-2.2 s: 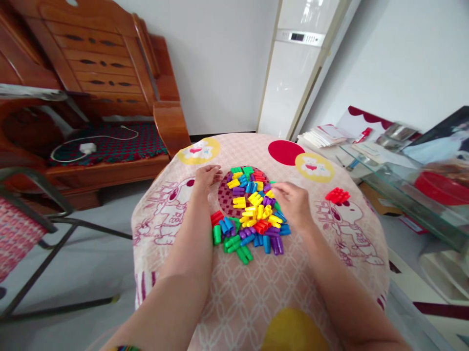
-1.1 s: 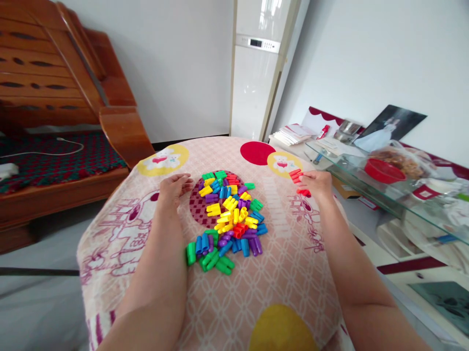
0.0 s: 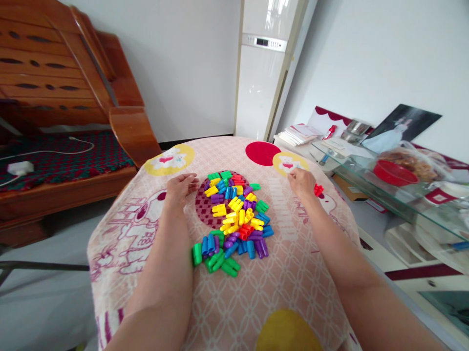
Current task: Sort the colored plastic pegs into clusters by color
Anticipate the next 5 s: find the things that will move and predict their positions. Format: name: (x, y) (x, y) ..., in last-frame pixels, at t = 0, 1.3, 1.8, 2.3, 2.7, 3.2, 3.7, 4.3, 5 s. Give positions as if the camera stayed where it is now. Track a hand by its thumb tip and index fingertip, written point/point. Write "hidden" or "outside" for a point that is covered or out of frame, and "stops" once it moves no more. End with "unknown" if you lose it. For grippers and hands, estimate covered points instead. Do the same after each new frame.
red plastic peg: (238, 180) (320, 186) (317, 192) hidden hidden hidden hidden hidden hidden
red plastic peg: hidden hidden hidden hidden (242, 200) (277, 188) (308, 190) hidden hidden
red plastic peg: hidden hidden hidden hidden hidden (251, 200) (251, 200) (251, 200) (277, 185)
right hand: (288, 176)/(289, 176) (327, 184)/(321, 181) (324, 193)/(319, 191) (257, 189)/(251, 187) (239, 206)/(234, 201) (279, 190)/(275, 185) (316, 193)/(307, 191) (282, 190)/(274, 189) (278, 190)/(271, 184)

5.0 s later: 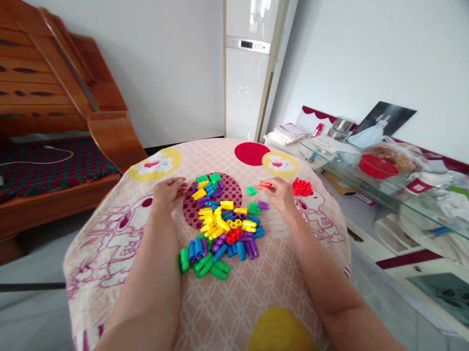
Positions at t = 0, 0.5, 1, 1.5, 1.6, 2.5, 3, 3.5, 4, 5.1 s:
red plastic peg: (265, 184) (303, 188) (301, 193) hidden hidden hidden hidden hidden hidden hidden
red plastic peg: (233, 236) (233, 236) (233, 236) (231, 237) (231, 238) (280, 194) (283, 194) (294, 184) hidden hidden
right hand: (266, 189)/(260, 184) (308, 191)/(306, 193) (306, 189)/(308, 190) (232, 237)/(238, 234) (226, 249)/(233, 239) (285, 198)/(286, 204) (290, 197)/(288, 203) (294, 188)/(293, 190) (291, 189)/(290, 192) (250, 192)/(245, 185)

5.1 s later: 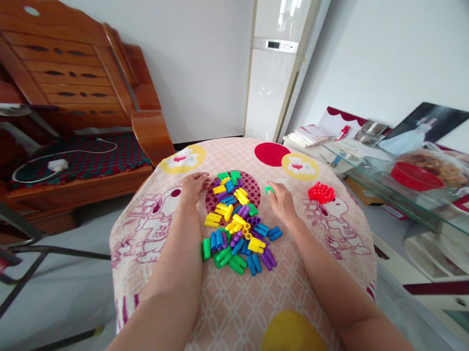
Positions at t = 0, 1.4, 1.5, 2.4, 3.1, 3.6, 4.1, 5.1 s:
yellow plastic peg: (241, 196) (274, 193) (278, 191) (286, 183) (286, 183) (286, 183) (286, 183) hidden
yellow plastic peg: hidden (243, 201) (243, 201) (243, 201) (281, 193) (280, 192) (284, 186) (283, 185)
green plastic peg: (268, 189) (253, 200) stops
left hand: (208, 176)/(209, 176) (209, 177)/(210, 176) (209, 178)/(210, 176) (209, 177)/(210, 176) (209, 177)/(211, 177) (209, 178)/(211, 176) (209, 178)/(210, 176) (222, 194)/(217, 191)
right hand: (269, 192)/(264, 184) (275, 198)/(275, 194) (280, 196)/(278, 190) (258, 190)/(258, 189) (283, 191)/(279, 189) (283, 194)/(285, 200) (288, 189)/(290, 189) (276, 193)/(277, 199)

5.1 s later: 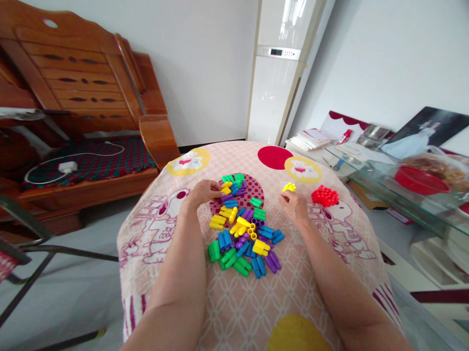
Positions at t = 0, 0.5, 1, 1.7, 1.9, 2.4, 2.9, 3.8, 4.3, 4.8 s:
yellow plastic peg: (218, 222) (218, 222) (259, 206) (301, 189) (296, 190) (294, 188) hidden hidden hidden hidden
yellow plastic peg: (229, 214) (229, 214) (229, 214) (229, 214) (229, 214) (229, 214) (229, 214) (237, 200) (274, 197) (285, 193)
left hand: (227, 196)/(221, 193) (214, 185)/(215, 182) stops
right hand: (280, 196)/(281, 202) (240, 211)/(236, 213) (211, 221)/(209, 222) (306, 184)/(302, 184) (301, 185)/(296, 184) (298, 182)/(292, 181) (232, 206)/(235, 210) (237, 204)/(230, 200) (279, 196)/(275, 193) (291, 193)/(286, 190)

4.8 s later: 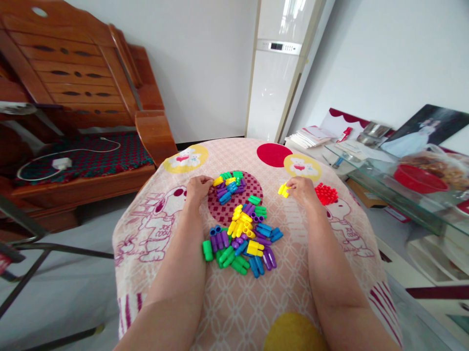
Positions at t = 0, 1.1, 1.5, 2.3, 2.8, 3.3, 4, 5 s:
yellow plastic peg: hidden (245, 220) (245, 220) (238, 216) (300, 188) (296, 192) hidden hidden
yellow plastic peg: hidden hidden hidden (248, 231) (248, 231) (248, 231) (248, 231) (299, 194)
yellow plastic peg: hidden (238, 212) (238, 211) (226, 212) stops
right hand: (290, 190)/(285, 188) (286, 188)/(284, 187) (249, 212)/(247, 216) (245, 211)/(244, 211) (306, 187)/(304, 186) (300, 187)/(296, 188) (264, 194)/(261, 192) (303, 191)/(297, 189)

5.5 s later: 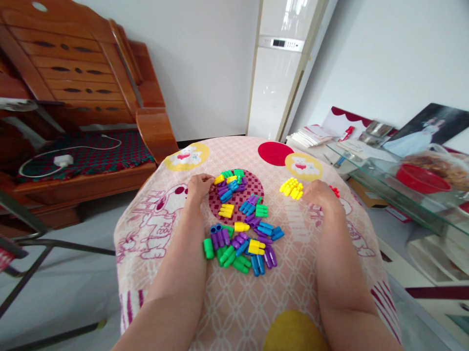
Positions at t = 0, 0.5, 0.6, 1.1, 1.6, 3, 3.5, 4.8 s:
yellow plastic peg: (241, 227) (241, 227) (241, 227) (238, 217) (300, 200) hidden hidden hidden
yellow plastic peg: (226, 211) (226, 211) (226, 211) (226, 211) (226, 211) (226, 211) (226, 215) (285, 180)
right hand: (303, 199)/(304, 201) (303, 197)/(304, 202) (298, 195)/(298, 200) (243, 218)/(244, 221) (307, 202)/(305, 201) (281, 198)/(281, 199) (230, 218)/(222, 215) (282, 180)/(283, 178)

